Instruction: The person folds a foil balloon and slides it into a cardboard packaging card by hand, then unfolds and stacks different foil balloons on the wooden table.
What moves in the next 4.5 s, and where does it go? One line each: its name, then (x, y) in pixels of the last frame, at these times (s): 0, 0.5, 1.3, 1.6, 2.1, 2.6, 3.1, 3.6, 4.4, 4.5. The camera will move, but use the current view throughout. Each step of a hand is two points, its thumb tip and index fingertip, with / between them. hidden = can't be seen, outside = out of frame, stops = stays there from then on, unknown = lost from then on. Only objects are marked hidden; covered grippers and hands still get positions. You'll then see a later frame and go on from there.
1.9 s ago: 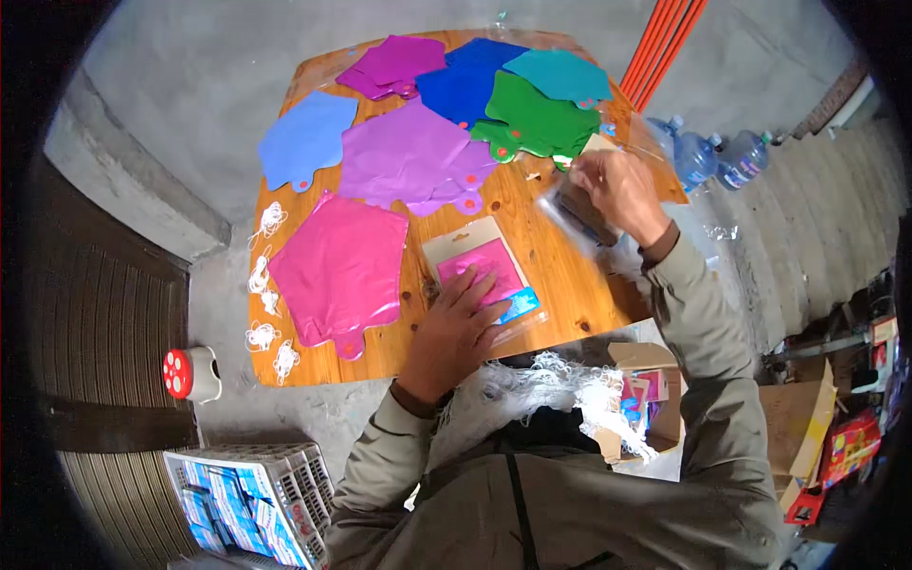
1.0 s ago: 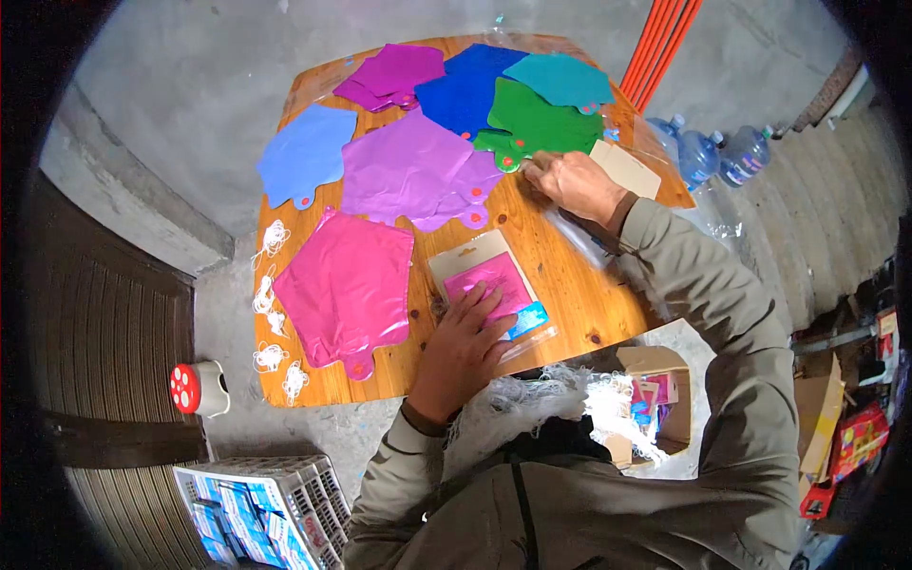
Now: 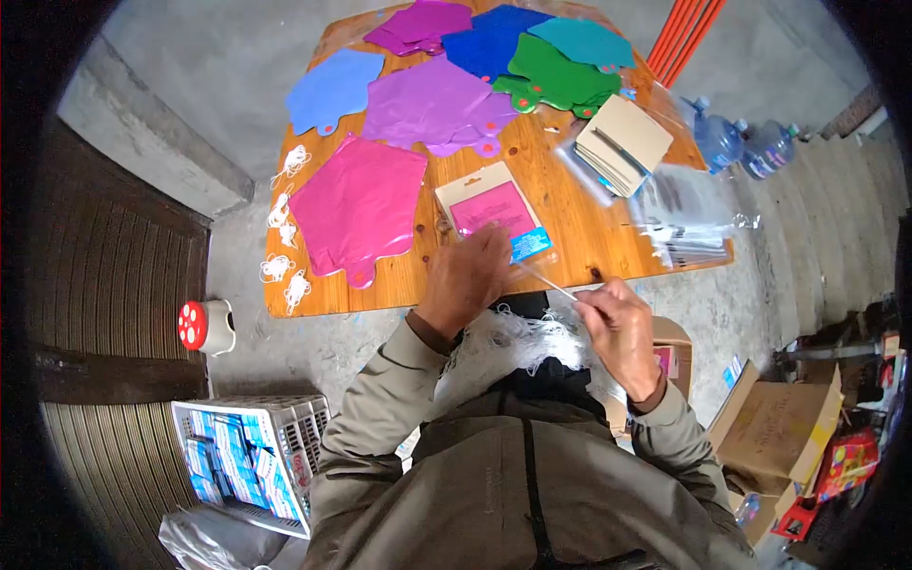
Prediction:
packaged pink balloon with cardboard card: (493, 214) (493, 214) (492, 208) (492, 208) (500, 224) (500, 225) (505, 227) (504, 226) (500, 234) (499, 234)
thin white straw: (553, 285) (552, 257) hidden hidden hidden hidden hidden hidden hidden hidden
left hand: (504, 254)/(503, 247) (501, 258)/(516, 221) (512, 261)/(528, 218) (513, 260)/(529, 221) (517, 281)/(545, 246) (514, 275)/(542, 243) (511, 273)/(542, 246) (532, 306)/(536, 278) (504, 273)/(507, 266) (502, 277)/(515, 268)
right hand: (583, 306)/(583, 299) (566, 275)/(571, 271) (559, 251)/(568, 244) (557, 239)/(565, 234) (569, 261)/(566, 253) (564, 271)/(572, 263) (567, 323)/(558, 318) (699, 321)/(694, 305) (561, 318)/(547, 290) (547, 301)/(545, 252)

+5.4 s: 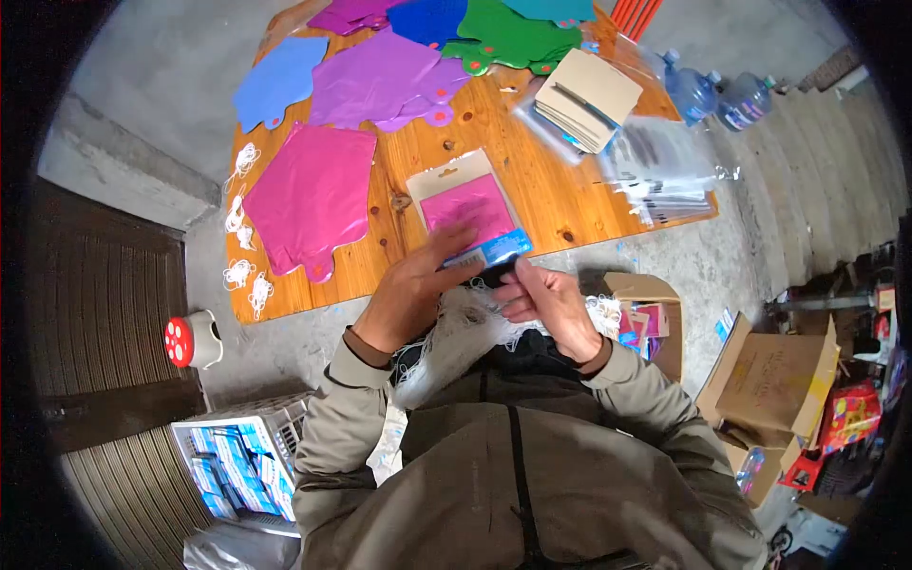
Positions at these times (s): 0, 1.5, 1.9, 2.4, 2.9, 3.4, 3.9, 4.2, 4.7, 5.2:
pink foil balloon: (311, 197) (311, 197) (311, 197) (311, 197) (303, 200) (302, 197) (330, 34) (445, 16) (452, 136) (463, 168)
left hand: (441, 285)/(479, 267) (426, 265)/(441, 260) (432, 266)/(443, 263) (431, 270)/(443, 265) (369, 308)/(374, 294) (310, 251)/(302, 238) (317, 251)/(302, 240) (314, 247)/(298, 241) (335, 216)/(321, 210) (437, 194)/(421, 162)
right hand: (521, 262)/(503, 287) (550, 102)/(569, 67) (594, 116)/(606, 117) (414, 187)/(408, 150) (317, 216)/(324, 207) (316, 184)/(322, 181) outside outside (499, 158)/(497, 147) (514, 210)/(517, 191)

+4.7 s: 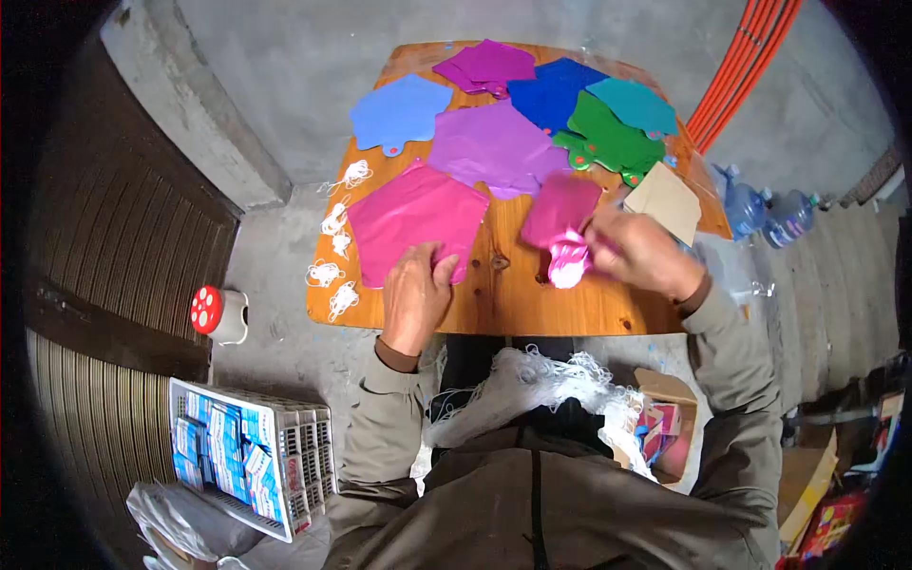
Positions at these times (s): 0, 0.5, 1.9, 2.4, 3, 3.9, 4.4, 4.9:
pink foil balloon: (563, 221) (560, 249) (560, 321) stops
lavender foil balloon: (490, 145) (490, 145) (486, 139) (493, 138) (560, 49) (567, 240) (563, 239) (493, 219)
left hand: (450, 257)/(436, 247) (543, 265)/(539, 237) (496, 249)/(497, 229) (468, 158)/(458, 146) (451, 161)/(434, 146) (533, 219)/(527, 190) (535, 246)/(537, 228) (445, 233)/(445, 215)
right hand: (601, 251)/(601, 241) (595, 293)/(601, 278) (490, 156)/(495, 153) (499, 145)/(499, 151) (588, 31)/(588, 43) (588, 278)/(589, 266) (567, 223)/(569, 211) (399, 131)/(406, 122)

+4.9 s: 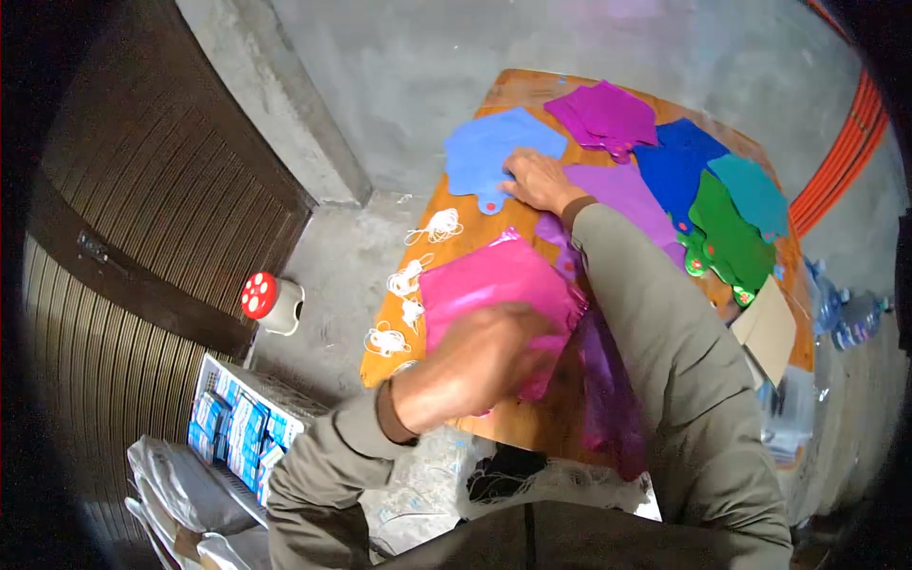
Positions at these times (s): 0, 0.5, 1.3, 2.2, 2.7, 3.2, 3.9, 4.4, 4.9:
light blue foil balloon: (497, 154) (499, 155) (504, 154) (604, 42) (642, 246) (645, 366) (646, 368) (651, 372) (639, 369)
left hand: (542, 357)/(545, 333) (453, 217)/(449, 205) (455, 193)/(460, 181) (491, 189)/(492, 172) (560, 163)/(586, 205) (622, 334)/(625, 313) (611, 336)/(610, 307) (652, 324)/(650, 309) (668, 261)/(662, 248)
right hand: (501, 183)/(510, 171) (502, 176)/(509, 166) (505, 170)/(505, 166) (646, 25)/(644, 42) (684, 266)/(678, 253) (688, 404)/(689, 388) (693, 412)/(694, 397) (720, 223)/(725, 204) (719, 219)/(719, 207)

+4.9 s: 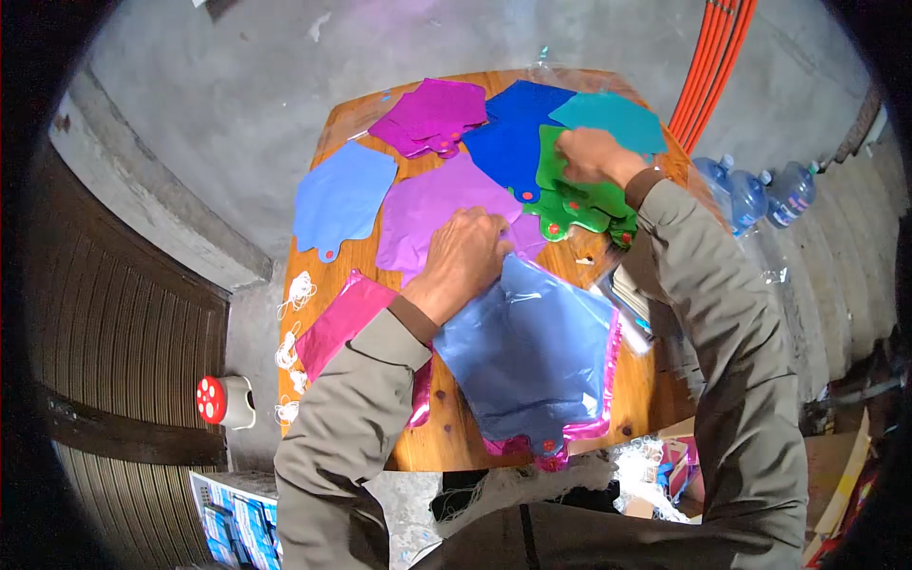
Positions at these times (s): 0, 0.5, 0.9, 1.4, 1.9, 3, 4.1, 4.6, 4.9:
green foil balloon: (581, 180) (584, 185) (580, 183) (590, 160) (562, 213) (538, 348) stops
dark blue foil balloon: (513, 135) (513, 135) (513, 135) (513, 135) (513, 135) (516, 132) (525, 139) (528, 48) (530, 58)
left hand: (508, 243)/(499, 231) (508, 233)/(502, 219) (515, 227)/(509, 213) (534, 224)/(541, 207) (474, 173)/(502, 193) (493, 250)/(482, 228) (516, 163)/(507, 161) (500, 171)/(486, 160) (480, 128)/(455, 113)
right hand: (568, 169)/(566, 157) (528, 160)/(530, 157) (531, 149)/(535, 145) (584, 155)/(586, 153) (575, 273)/(574, 261) (531, 172)/(533, 161) (536, 151)/(536, 152) (569, 51)/(562, 56) (547, 53)/(543, 62)

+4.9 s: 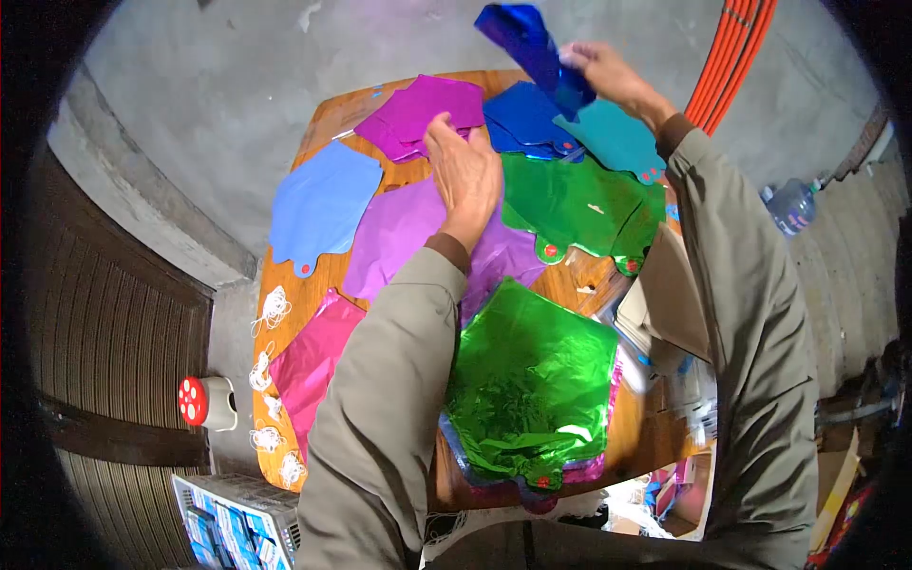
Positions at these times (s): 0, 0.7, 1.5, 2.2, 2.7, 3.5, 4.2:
dark blue foil balloon: (536, 57) (531, 125) (510, 338) (550, 388) (549, 392) (530, 391) (530, 391)
teal foil balloon: (616, 138) (616, 138) (616, 138) (620, 134) (614, 131) (614, 132) (640, 101)
left hand: (476, 134)/(449, 115) (523, 200)/(522, 185) (489, 230)/(489, 236) (500, 339)/(515, 300) (500, 445)/(544, 376) (576, 246)/(587, 218) (606, 180)/(602, 171)
right hand: (557, 52)/(551, 62) (569, 83)/(565, 91) (566, 388)/(552, 376) (656, 169)/(650, 163) (633, 156)/(631, 149) (626, 154)/(627, 147) (674, 105)/(674, 113)

